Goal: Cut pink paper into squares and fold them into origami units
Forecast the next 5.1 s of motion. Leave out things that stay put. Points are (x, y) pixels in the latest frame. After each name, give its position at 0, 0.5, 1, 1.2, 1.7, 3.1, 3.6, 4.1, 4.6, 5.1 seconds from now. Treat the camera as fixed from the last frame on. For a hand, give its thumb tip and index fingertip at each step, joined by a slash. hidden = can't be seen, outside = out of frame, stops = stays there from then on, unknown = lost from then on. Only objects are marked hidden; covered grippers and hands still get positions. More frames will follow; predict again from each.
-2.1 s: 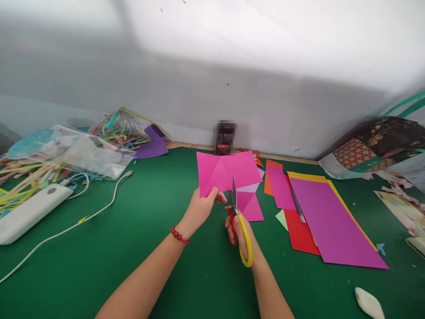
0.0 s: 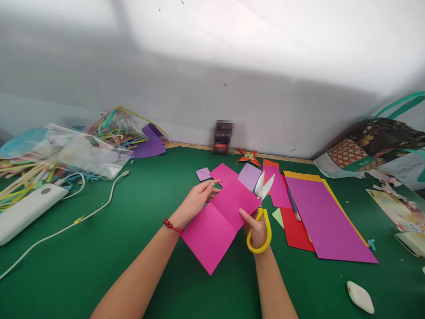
pink paper sheet: (220, 222) (242, 204) (244, 204) (242, 197) (240, 195) (240, 192) (239, 197) stops
scissors with red and yellow handles: (260, 211) (269, 214) (263, 215) (260, 216) (248, 222) (255, 216) (255, 216) (256, 212) (253, 214) (253, 215)
left hand: (216, 185)/(222, 183) (236, 218)/(242, 203) (243, 223)/(245, 207) (239, 205)/(236, 209) (238, 201)/(231, 214) (222, 187)/(217, 203) (222, 187)/(216, 201) (232, 209)/(229, 183) (237, 227)/(232, 183) (235, 224)/(227, 178)
right hand: (242, 209)/(244, 196) (251, 205)/(257, 194) unknown

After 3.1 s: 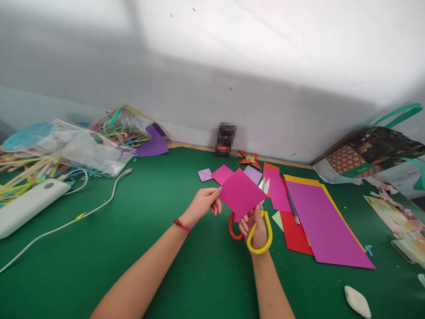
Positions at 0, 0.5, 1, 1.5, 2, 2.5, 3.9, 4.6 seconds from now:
pink paper sheet: (242, 193) (241, 199) (239, 203) (239, 203) (239, 200) (242, 197) (240, 191) (236, 198)
scissors with red and yellow handles: (256, 218) (257, 217) (257, 214) (255, 216) (254, 217) (260, 215) (266, 221) (264, 223)
left hand: (225, 187)/(219, 204) (225, 188)/(219, 201) (233, 210)/(231, 184) (238, 228)/(235, 185) (238, 224)/(230, 179) (231, 202)/(230, 183) (227, 199)/(231, 197) (220, 198)/(222, 201)
right hand: (255, 206)/(249, 213) (255, 209)/(246, 219) (242, 208)/(245, 216) (240, 212)/(241, 209) (245, 212)/(242, 220) (244, 210)/(243, 221) (256, 209)/(259, 215) (255, 212)/(259, 221)

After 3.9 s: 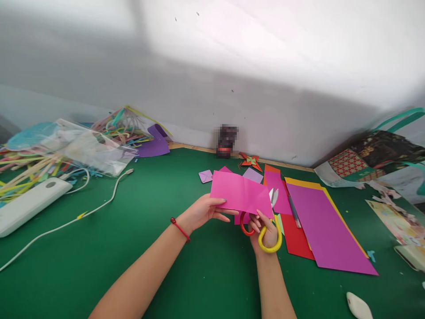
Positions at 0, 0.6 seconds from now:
left hand: (228, 201)/(232, 199) (220, 199)/(223, 202)

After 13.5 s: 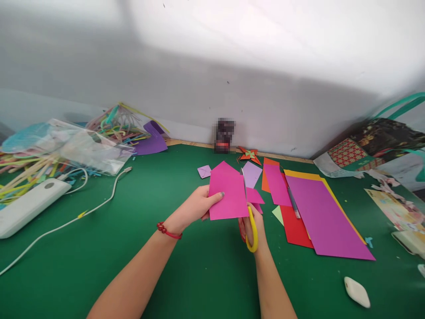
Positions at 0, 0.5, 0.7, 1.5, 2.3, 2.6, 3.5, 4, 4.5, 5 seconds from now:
pink paper sheet: (228, 195) (217, 184) (223, 186) (224, 183) (220, 187) (220, 189) (223, 190) (221, 186) (220, 188) (221, 191)
scissors with red and yellow handles: (249, 215) (252, 202) (251, 204) (264, 208) stops
left hand: (226, 194)/(218, 204) (213, 182)/(210, 189) (219, 185)/(216, 188) (221, 186)/(217, 186) (216, 187)/(214, 187) (217, 188)/(216, 189) (214, 183)/(218, 181) (222, 197)/(223, 182) (220, 190)/(220, 182) (219, 189)/(222, 184)
right hand: (239, 206)/(237, 209) (249, 202)/(259, 195) (260, 204)/(262, 198) (273, 205)/(271, 202) (261, 186)/(258, 182) (228, 197)/(229, 186) (231, 195)/(236, 201) (230, 195)/(233, 201) (227, 196)/(230, 191) (233, 194)/(232, 188)

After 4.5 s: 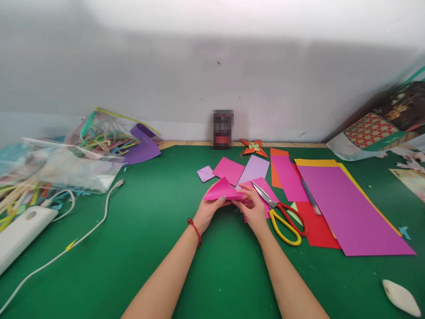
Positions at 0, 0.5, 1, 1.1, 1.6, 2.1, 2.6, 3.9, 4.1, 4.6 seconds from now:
pink paper sheet: (224, 191) (226, 195) (228, 194) (228, 194) (232, 196) (233, 195) (233, 199) (230, 204) stops
left hand: (225, 196)/(224, 184) (224, 194)/(226, 187) (227, 195)/(227, 189) (227, 195)/(226, 191) (230, 196)/(226, 200) (229, 197)/(227, 200) (229, 197)/(229, 201) (227, 195)/(226, 198) stops
right hand: (234, 200)/(236, 193) (240, 198)/(239, 189) (241, 194)/(239, 190) (241, 194)/(240, 190) (244, 193)/(243, 189) (242, 195)/(242, 188) (239, 195)/(239, 194) (236, 199)/(237, 198) stops

